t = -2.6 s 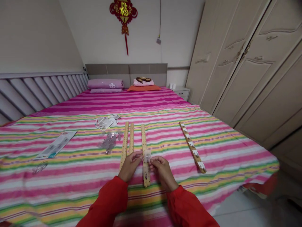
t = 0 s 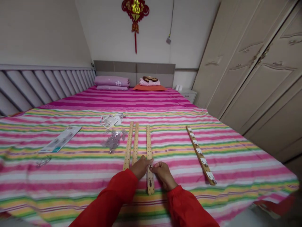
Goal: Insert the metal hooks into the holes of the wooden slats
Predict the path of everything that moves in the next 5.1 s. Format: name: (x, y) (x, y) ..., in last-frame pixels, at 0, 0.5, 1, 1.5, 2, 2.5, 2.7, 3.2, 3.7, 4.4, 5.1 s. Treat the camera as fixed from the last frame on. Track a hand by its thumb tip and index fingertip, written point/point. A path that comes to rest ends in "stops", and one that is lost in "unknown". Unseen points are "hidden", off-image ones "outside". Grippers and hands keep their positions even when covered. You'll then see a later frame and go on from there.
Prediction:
clear adhesive metal hook: hidden hidden hidden (111, 151) (127, 165) (145, 168) (149, 168) (150, 163) (150, 153) stops
left hand: (149, 165)/(154, 164) (122, 153)/(122, 150) (109, 154)/(108, 157) (111, 151)/(108, 158) (125, 165)/(123, 165) (141, 168)/(143, 169) (144, 171)/(144, 170) (149, 163)/(147, 163) (150, 152)/(147, 152) (148, 154)/(147, 153) (146, 154)/(148, 150)
right hand: (151, 168)/(157, 167) (156, 169)/(158, 170) (156, 167)/(156, 168) (156, 167)/(157, 168) (156, 163)/(157, 168) (149, 169)/(151, 171) (153, 165)/(155, 168) (153, 155)/(154, 156) (152, 148)/(152, 149) stops

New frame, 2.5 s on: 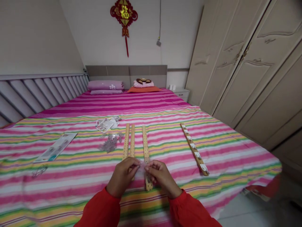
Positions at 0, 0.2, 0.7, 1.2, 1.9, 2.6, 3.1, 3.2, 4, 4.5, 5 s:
clear adhesive metal hook: (142, 166) (146, 166) (147, 161) (146, 152) stops
left hand: (138, 167)/(140, 167) (141, 169)/(141, 168) (146, 161)/(144, 161) (147, 151)/(144, 152) (145, 153)/(144, 153) (143, 154)/(145, 150) (145, 154)/(148, 151) (144, 154)/(148, 152) (136, 152)/(136, 149) (109, 150)/(106, 152) (107, 153)/(106, 153)
right hand: (146, 166)/(148, 169) (149, 162)/(151, 166) (149, 153)/(150, 155) (148, 147)/(148, 148) (148, 149)/(148, 149) (148, 150)/(148, 148) (148, 154)/(143, 149) (147, 154)/(143, 149) (149, 153)/(147, 147) (150, 151)/(149, 147) (151, 151)/(150, 147)

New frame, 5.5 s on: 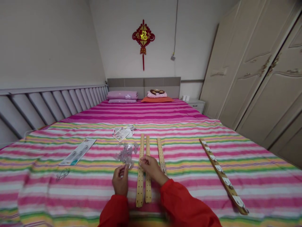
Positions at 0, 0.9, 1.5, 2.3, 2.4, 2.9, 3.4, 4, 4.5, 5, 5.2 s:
clear adhesive metal hook: (128, 165) (136, 165) (158, 168) (170, 164) (173, 163) (171, 158) (168, 154) (167, 155) stops
left hand: (127, 167)/(125, 166) (128, 167)/(125, 162) (144, 169)/(144, 162) (156, 162)/(154, 159) (160, 160)/(157, 156) (164, 157)/(160, 155) (161, 154)/(160, 153) (160, 156)/(160, 155) (161, 158)/(160, 155) (162, 161)/(163, 156) (162, 162)/(161, 156)
right hand: (140, 163)/(140, 162) (142, 162)/(142, 166) (158, 165)/(159, 168) (164, 167)/(161, 169) (168, 162)/(165, 163) (167, 160)/(168, 162) (166, 157)/(167, 159) (165, 159)/(166, 160) (164, 159)/(164, 157) (162, 160)/(160, 154) (163, 161)/(160, 156)

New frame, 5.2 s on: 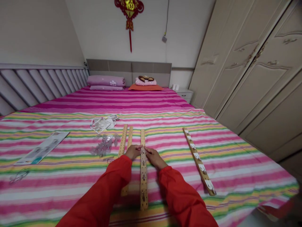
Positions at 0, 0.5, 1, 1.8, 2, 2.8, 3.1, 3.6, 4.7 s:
perforated wooden slat: (143, 165) (143, 167) (146, 177) (145, 171) stops
clear adhesive metal hook: (143, 151) (143, 166) stops
clear adhesive metal hook: hidden hidden hidden (103, 156) (112, 157) (145, 152) (144, 145) (143, 147) (144, 149)
left hand: (143, 153)/(143, 147) (146, 152)/(144, 151) (123, 154)/(121, 153) (105, 158)/(105, 158) (114, 159)/(112, 158) (141, 150)/(142, 150) (145, 145)/(142, 144) (143, 147)/(141, 148) (142, 150)/(141, 149)
right hand: (144, 152)/(142, 147) (143, 155)/(141, 154) (146, 163)/(144, 163) (149, 160)/(148, 160) (151, 158)/(150, 158) (147, 149)/(148, 151) (147, 145)/(147, 146) (146, 149)/(145, 149) (146, 151)/(146, 148)

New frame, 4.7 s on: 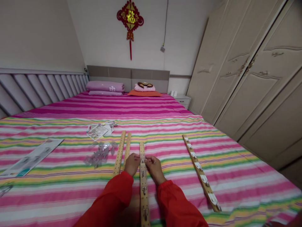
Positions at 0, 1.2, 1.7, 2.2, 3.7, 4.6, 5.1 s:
clear adhesive metal hook: (143, 159) (142, 160) (142, 166) stops
clear adhesive metal hook: hidden hidden hidden hidden (120, 176) (140, 179) (141, 155)
left hand: (140, 159)/(140, 158) (144, 160)/(144, 156) (145, 162)/(146, 160) unknown
right hand: (145, 160)/(145, 157) (144, 160)/(141, 154) (141, 164)/(139, 164) (144, 165)/(141, 163) (143, 164)/(142, 168) (140, 172)/(141, 171) (146, 155)/(145, 156)

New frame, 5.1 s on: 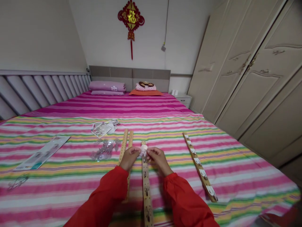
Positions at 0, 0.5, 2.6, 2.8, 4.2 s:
perforated wooden slat: (146, 178) (146, 178) (146, 178) (146, 178) (162, 173)
left hand: (142, 150)/(141, 151) (143, 148)/(141, 149) (144, 151)/(144, 147) (137, 158)/(138, 154) (105, 169)/(105, 175)
right hand: (148, 150)/(147, 151) (146, 148)/(146, 148) (148, 150)/(147, 146) (156, 164)/(155, 161) outside

